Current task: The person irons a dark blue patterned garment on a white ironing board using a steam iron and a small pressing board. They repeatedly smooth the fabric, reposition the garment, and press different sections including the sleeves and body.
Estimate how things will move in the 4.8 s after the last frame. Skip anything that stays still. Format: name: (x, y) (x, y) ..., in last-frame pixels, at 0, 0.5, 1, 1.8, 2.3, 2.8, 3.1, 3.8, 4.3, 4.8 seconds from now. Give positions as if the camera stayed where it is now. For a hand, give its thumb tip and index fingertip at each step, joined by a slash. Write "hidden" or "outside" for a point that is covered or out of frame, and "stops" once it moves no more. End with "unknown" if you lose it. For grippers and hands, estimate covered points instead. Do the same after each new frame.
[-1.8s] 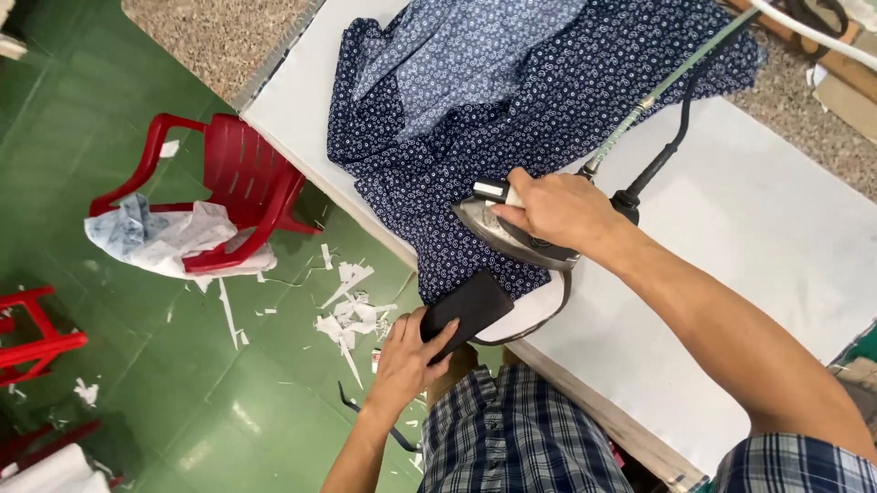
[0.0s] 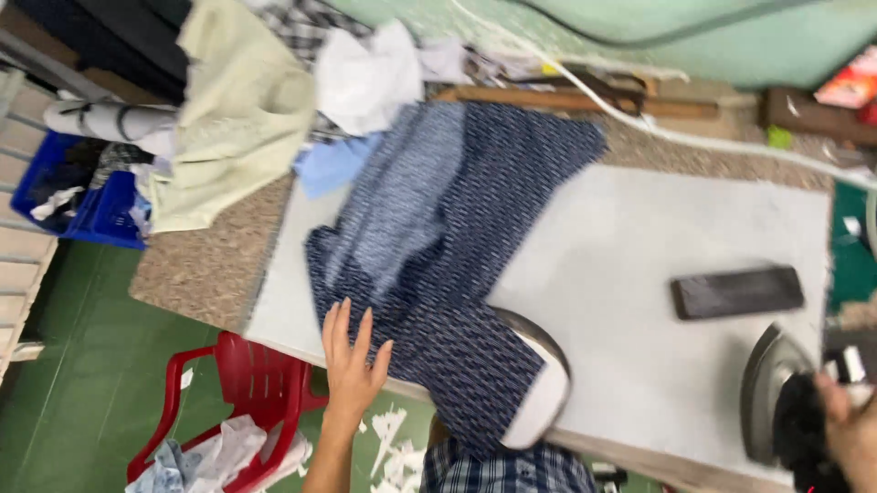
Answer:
dark blue patterned garment: (432, 246) (432, 246) (432, 246) (441, 257) (348, 237) (362, 268) (348, 267) (241, 354) (275, 325) (393, 315)
steam iron: (795, 408) (703, 324) (762, 293) (769, 297) stops
oval white pressing pad with dark rim: (500, 377) (500, 377) (500, 377) (525, 351) (553, 321) (540, 354) (541, 341) stops
left hand: (389, 342)/(370, 313) (396, 364)/(375, 326) (372, 367)/(349, 327) (322, 312)/(314, 305) (74, 221)/(103, 206) (293, 269)/(286, 224) (260, 276)/(278, 230) (72, 420)/(70, 396) (170, 381)/(133, 350) (369, 233)/(322, 201)
right hand: (821, 379)/(859, 393) (697, 293)/(737, 308) (749, 331)/(793, 287) (556, 349)/(561, 365) (611, 342)/(622, 346) (590, 378)/(590, 376) (501, 394)/(535, 350) (419, 398)/(415, 392) (456, 375)/(451, 371) (581, 405)/(576, 397)

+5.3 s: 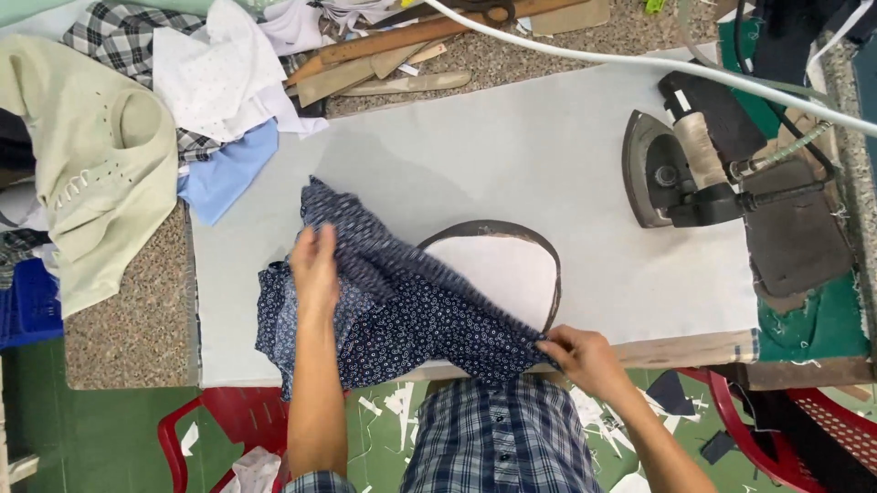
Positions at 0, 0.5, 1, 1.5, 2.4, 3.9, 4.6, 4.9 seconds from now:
dark blue patterned garment: (384, 301) (320, 373) (388, 322) (379, 312) (379, 313) (379, 313) (382, 320) (379, 321)
steam iron: (680, 171) (680, 171) (680, 171) (680, 171) (553, 271) (617, 314) (669, 259) (669, 262)
left hand: (324, 231)/(314, 235) (252, 306)/(236, 311) (401, 215)/(399, 223) (490, 307)/(471, 265) (431, 383)/(400, 338) (512, 287)/(471, 251) (407, 224)/(361, 208) (402, 237)/(386, 236)
right hand: (539, 352)/(540, 349) (538, 429)/(537, 426) (557, 392)/(556, 387) (627, 307)/(637, 304) (523, 257)/(557, 231) (596, 298)/(616, 287) (648, 302)/(657, 274) (526, 375)/(544, 354)

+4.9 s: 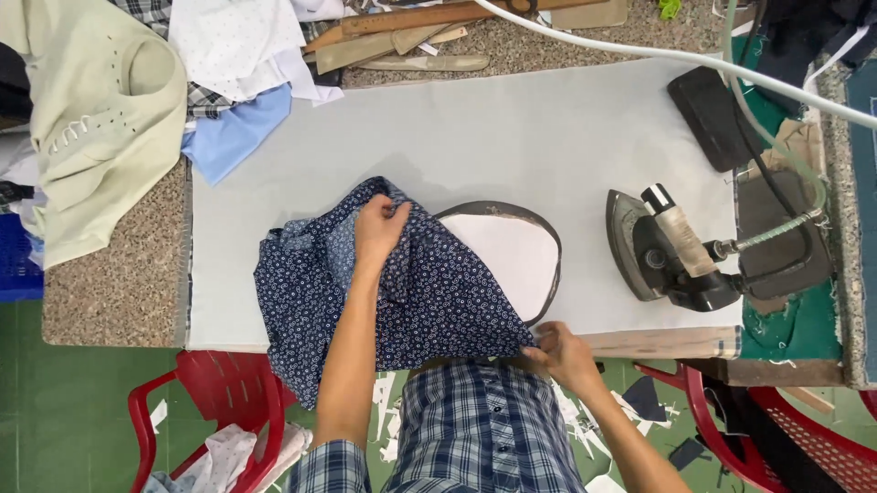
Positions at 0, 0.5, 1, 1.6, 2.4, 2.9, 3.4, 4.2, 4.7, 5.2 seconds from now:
dark blue patterned garment: (377, 294) (369, 242) (381, 241) (379, 250) (369, 240) stops
steam iron: (666, 253) (666, 253) (666, 253) (666, 253) (650, 268) (663, 273) (655, 285) (481, 242) (504, 215) (605, 225)
dark rectangular pressing block: (715, 119) (715, 119) (715, 119) (715, 119) (715, 119) (610, 149) (485, 168) (479, 328) (479, 330) (465, 296)
left hand: (412, 209)/(394, 208) (354, 117)/(338, 116) (424, 315)/(411, 310) (429, 343)/(427, 355) (672, 146)/(690, 118) (611, 174)/(632, 146) (486, 207)/(484, 165) (482, 370)/(469, 328) (485, 363)/(478, 335) (481, 328)/(465, 299)
right hand: (521, 355)/(539, 337) (522, 305)/(517, 305) (529, 289)/(526, 293) (540, 320)/(540, 329) (650, 258)/(672, 239) (651, 274)/(688, 252) (657, 271)/(669, 254) (450, 277)/(455, 242) (477, 245)/(483, 218) (579, 223)/(593, 209)

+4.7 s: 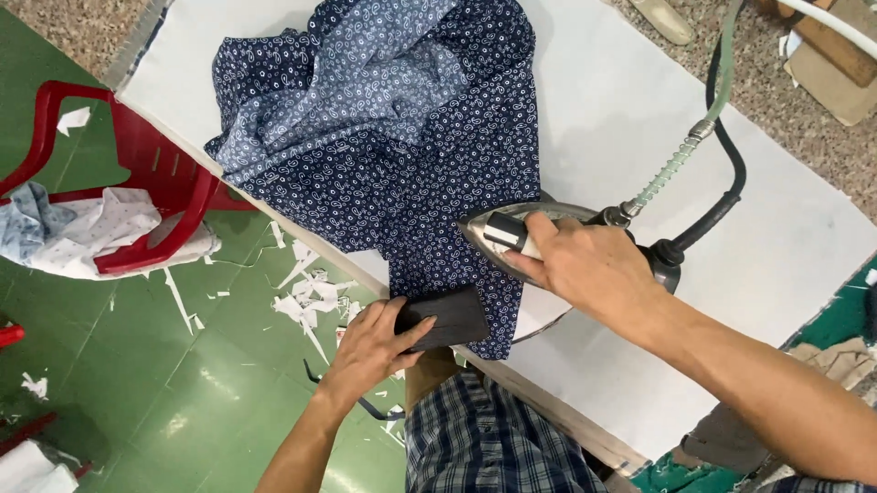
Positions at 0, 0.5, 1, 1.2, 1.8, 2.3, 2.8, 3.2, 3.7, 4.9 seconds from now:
steam iron: (565, 249) (651, 337) (613, 392) (630, 372) (619, 360) (620, 384) (605, 392) (492, 303) (521, 297) (601, 414)
dark rectangular pressing block: (438, 319) (454, 290) (693, 259) (696, 260) (696, 260) (688, 218) (411, 325) (311, 137) (311, 163) (663, 251)
left hand: (421, 352)/(434, 325) (444, 328)/(451, 293) (638, 265)/(673, 253) (590, 212)/(600, 199) (566, 150)/(590, 117) (650, 247)/(697, 214) (382, 337)/(434, 328) (291, 162)/(335, 172) (268, 127)/(347, 186) (641, 273)/(677, 275)
right hand: (511, 260)/(540, 233) (630, 320)/(650, 309) (613, 377)/(636, 378) (620, 351)/(655, 360) (616, 347)/(663, 344) (625, 362)/(644, 367) (612, 372)/(651, 370) (504, 258)/(521, 284) (532, 252)/(544, 280) (605, 402)/(629, 406)

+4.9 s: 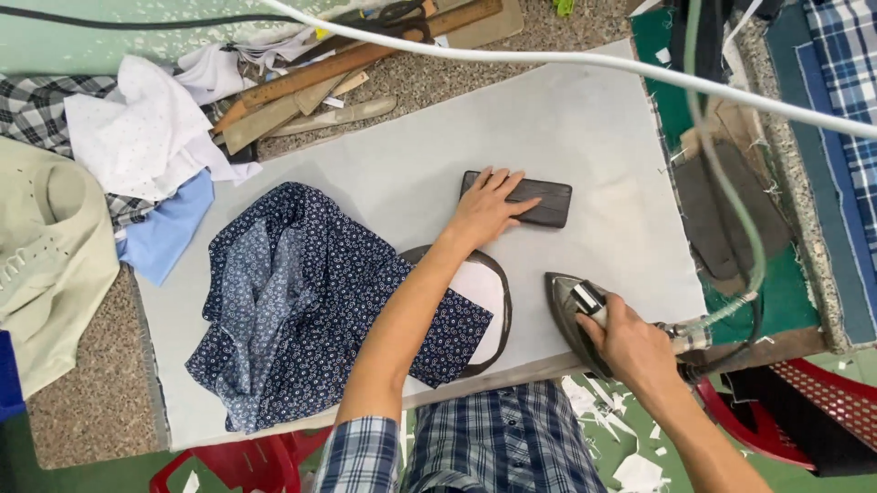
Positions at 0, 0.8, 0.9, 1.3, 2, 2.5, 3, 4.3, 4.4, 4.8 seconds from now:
dark blue patterned garment: (315, 308) (322, 309) (314, 310) (301, 320) (323, 295) (308, 290) (315, 283) stops
steam iron: (600, 329) (591, 296) (591, 296) (591, 296) (591, 296) (591, 296) (591, 296) (588, 296) (588, 293) (420, 326)
dark rectangular pressing block: (517, 199) (512, 197) (512, 197) (512, 197) (512, 197) (512, 197) (512, 197) (476, 181) (427, 203) outside
oval white pressing pad with dark rim: (443, 311) (437, 314) (425, 317) (429, 316) (420, 321) stops
left hand: (517, 224)/(536, 202) (360, 255)/(355, 249) (347, 259)/(342, 254) (294, 270)/(291, 269) (371, 386)/(380, 391) (381, 353)/(356, 336) (414, 380)/(400, 342) (473, 223)/(464, 180) (432, 254)/(410, 211) outside
right hand: (582, 320)/(609, 304) (456, 267)/(465, 254) (435, 273)/(443, 254) (403, 315)/(408, 296) (436, 340)/(441, 296) (367, 337)/(360, 305) (439, 320)/(435, 287) (577, 291)/(595, 255) (566, 283)/(587, 250) (400, 360)/(406, 322)

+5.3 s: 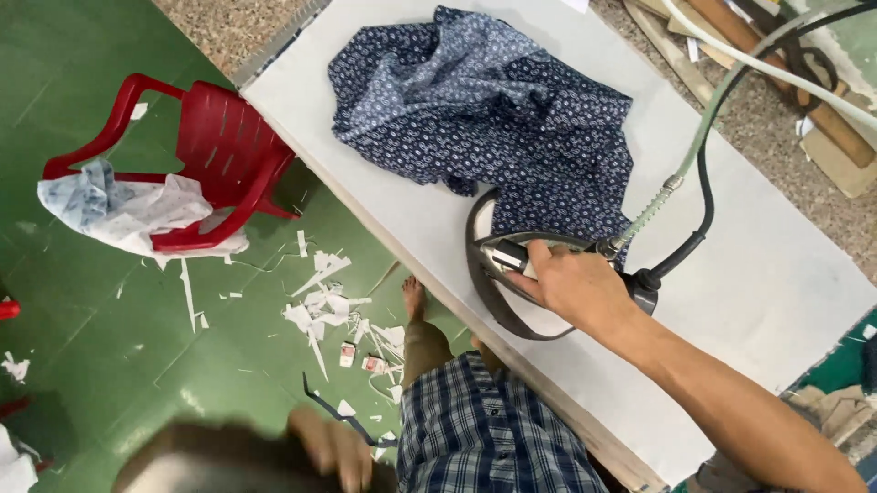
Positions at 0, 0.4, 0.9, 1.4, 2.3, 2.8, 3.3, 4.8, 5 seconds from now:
dark blue patterned garment: (493, 123) (493, 123) (493, 123) (493, 123) (496, 143) stops
steam iron: (559, 270) (614, 305) (653, 429) (693, 363) (709, 349) (709, 349) (711, 344) (596, 304) (543, 263)
dark rectangular pressing block: (219, 459) (440, 291) (635, 290) (748, 284) (748, 284) (748, 284) (748, 284) (439, 323) (341, 336)
left hand: outside/(329, 402) (446, 305)/(431, 268) (631, 318)/(669, 300) (578, 251)/(600, 232) (499, 267)/(491, 272) (472, 278)/(466, 262) (573, 283)/(582, 236) (439, 356)/(434, 320) (330, 353)/(334, 337)
right hand: (510, 275)/(545, 258) (568, 303)/(596, 292) (654, 414)/(674, 415) (697, 334)/(719, 350) (607, 300)/(609, 302) (589, 331)/(611, 322) (691, 304)/(743, 295) (571, 295)/(596, 278) (503, 254)/(536, 244)

